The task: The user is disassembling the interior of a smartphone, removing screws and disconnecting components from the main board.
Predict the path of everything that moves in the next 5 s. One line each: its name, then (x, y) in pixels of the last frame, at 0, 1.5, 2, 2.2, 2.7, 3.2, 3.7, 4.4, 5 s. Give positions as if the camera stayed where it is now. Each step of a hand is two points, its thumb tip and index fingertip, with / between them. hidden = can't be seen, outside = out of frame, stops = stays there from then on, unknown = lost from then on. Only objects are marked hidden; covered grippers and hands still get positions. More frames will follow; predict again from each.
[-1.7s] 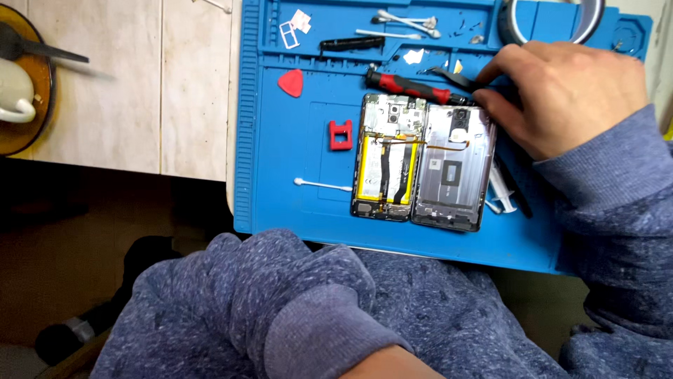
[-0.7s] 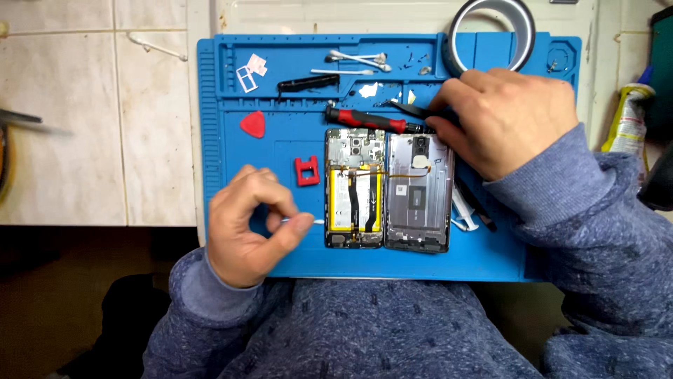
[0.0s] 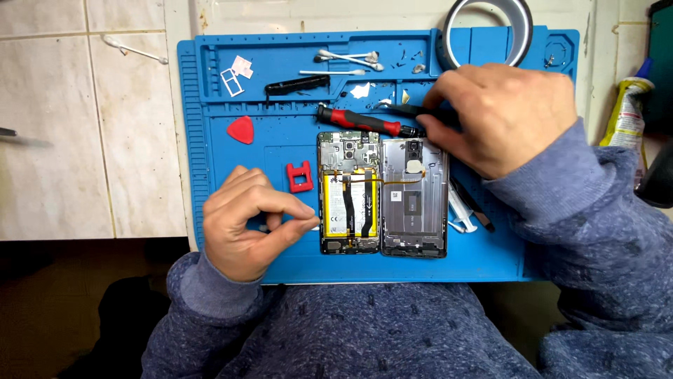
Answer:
red and black precision screwdriver: (370, 123) (370, 123) (370, 123) (370, 123) (363, 124) (424, 70) (510, 41) (500, 56) (475, 68)
black curved tweezers: (421, 112) (488, 172) hidden hidden hidden (494, 175) stops
left hand: (316, 215)/(305, 214) (305, 207)/(277, 227) (304, 212)/(279, 231) (309, 216)/(285, 233) (313, 213)/(289, 230) (314, 211)/(290, 226) (298, 229)/(271, 245) (360, 74)/(321, 100) (365, 115)/(329, 127)
right hand: (422, 117)/(443, 103) (497, 165)/(517, 163) (385, 124)/(407, 96) (370, 127)/(396, 97) (370, 128)/(392, 105) (425, 82)/(437, 64) (487, 48)/outside (505, 68)/(541, 34) (477, 64)/outside

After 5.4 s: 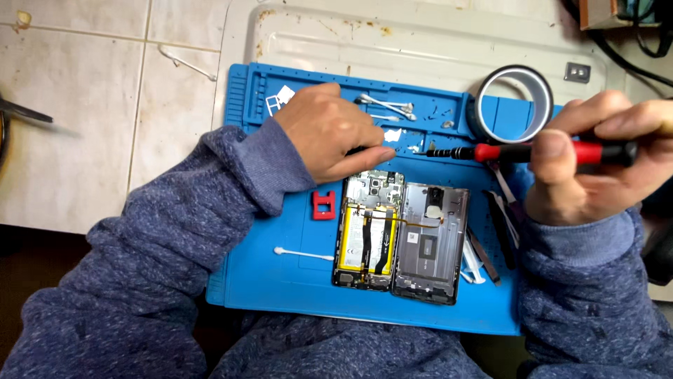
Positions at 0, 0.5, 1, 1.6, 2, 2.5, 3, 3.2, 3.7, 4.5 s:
red and black precision screwdriver: (515, 153) (514, 172) (502, 178) (481, 168) (478, 167) (473, 169) (470, 168) (467, 169) (486, 165) (501, 159)
left hand: (391, 154)/(360, 156) (384, 125)/(347, 144) (377, 115)/(331, 136) (378, 127)/(335, 146) (390, 144)/(348, 155) (390, 145)/(347, 157) (390, 145)/(346, 157) (391, 154)/(350, 161) (372, 175)/(388, 185) (374, 180)/(394, 185)
right hand: (548, 128)/(612, 131) (590, 145)/(562, 154) (576, 153)/(552, 162) (489, 143)/(543, 142) (474, 148)/(529, 143) (469, 150)/(528, 146) (474, 141)/(531, 144) (471, 144)/(528, 147) (498, 130)/(547, 142) (522, 128)/(563, 143)

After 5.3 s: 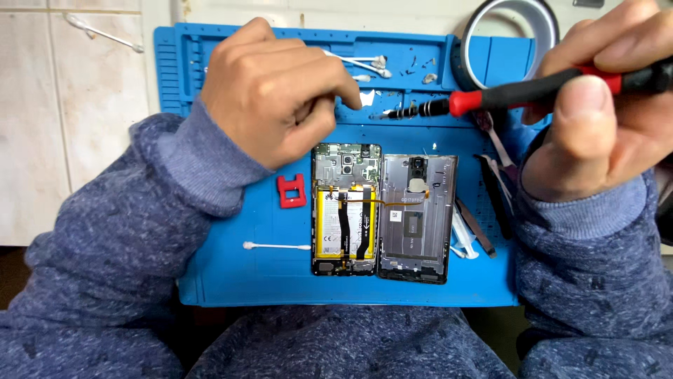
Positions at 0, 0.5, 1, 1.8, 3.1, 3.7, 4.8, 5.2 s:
red and black precision screwdriver: (515, 94) (568, 70) (517, 186) (495, 207) (510, 187) (518, 199) (486, 220) (469, 213)
left hand: (325, 84)/(351, 106) (315, 80)/(346, 102) (305, 125)/(325, 141) (316, 135)/(327, 142) (329, 167)/(354, 160) (340, 147)/(360, 159) (333, 132)/(356, 157) (332, 128)/(356, 157)
right hand: (588, 76)/(604, 66) (662, 61)/outside (545, 209)/(573, 173) (547, 200)/(533, 198) (555, 192)/(535, 181) (576, 205)/(549, 210) (518, 217)/(536, 205) (495, 225)/(496, 237)

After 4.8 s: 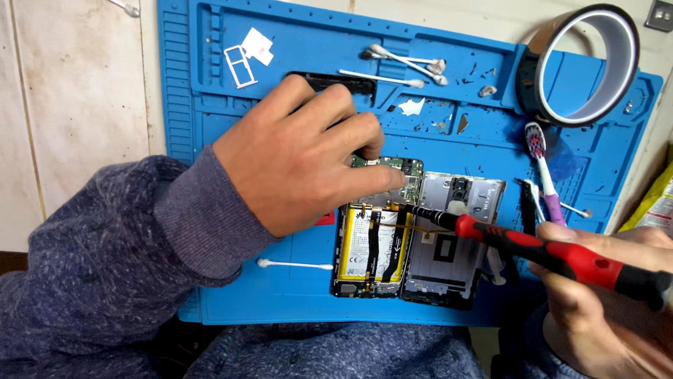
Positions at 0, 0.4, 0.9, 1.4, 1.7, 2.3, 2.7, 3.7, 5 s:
red and black precision screwdriver: (512, 242) (504, 239) (507, 241) (495, 245) (475, 260) (493, 248) (487, 251) (457, 255) (466, 251)
right hand: (547, 244)/(568, 234) (530, 255)/(535, 271) (544, 261)/(541, 225) (523, 275)/(547, 241) (512, 313)/(522, 247) (529, 282)/(581, 268) (566, 304)/(566, 245) (452, 274)/(515, 259) (452, 264)/(544, 253)

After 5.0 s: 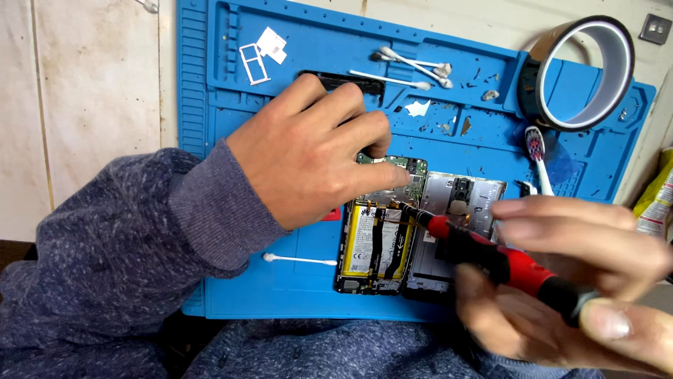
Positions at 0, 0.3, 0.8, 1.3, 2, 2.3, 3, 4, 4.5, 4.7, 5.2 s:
red and black precision screwdriver: (475, 248) (482, 244) (482, 248) (501, 229) (492, 239) (499, 237) (509, 232) (521, 235) (514, 235) (517, 232) (512, 229)
left hand: (374, 136)/(395, 171) (374, 136)/(396, 172) (376, 137)/(398, 168) (375, 144)/(409, 169) (340, 108)/(385, 127) (344, 117)/(384, 134) (345, 116)/(389, 140) (357, 118)/(391, 143) (354, 121)/(389, 144) (353, 122)/(388, 142) (348, 123)/(387, 144)
right hand: (460, 262)/(552, 250) (473, 250)/(551, 250) (467, 268)/(601, 279) (512, 238)/(631, 262) (494, 257)/(606, 270) (503, 247)/(632, 278) (518, 232)/(644, 267) (494, 230)/(647, 270) (511, 252)/(654, 271) (520, 236)/(653, 270) (535, 244)/(617, 234)

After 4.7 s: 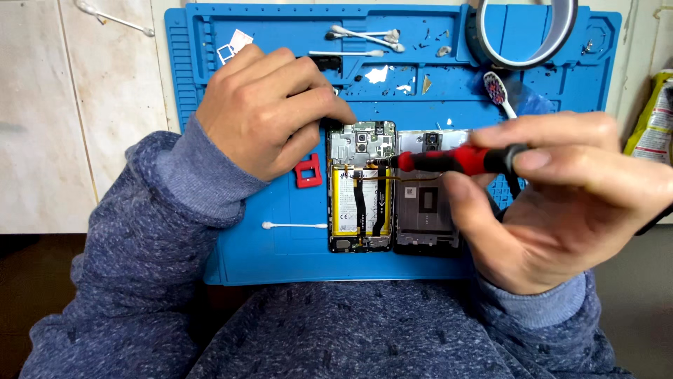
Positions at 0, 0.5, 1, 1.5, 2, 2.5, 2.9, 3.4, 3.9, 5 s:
red and black precision screwdriver: (440, 161) (435, 159) (433, 158) (435, 164) (439, 165) (453, 173) (495, 161) (490, 137) (450, 170) (418, 178)
left hand: (309, 99)/(343, 112) (305, 101)/(342, 114) (306, 102)/(343, 115) (304, 107)/(340, 118) (304, 107)/(338, 117) (304, 106)/(338, 116) (303, 104)/(338, 117) (308, 111)/(342, 123) (431, 206)/(435, 178) (421, 204)/(399, 180)
right hand: (450, 167)/(544, 167) (462, 171)/(511, 142) (457, 164)/(481, 120) (449, 168)/(456, 106) (422, 178)/(451, 123) (465, 176)/(486, 148) (541, 165)/(558, 153) (498, 194)/(521, 182) (465, 210)/(480, 197) (407, 226)/(422, 200)

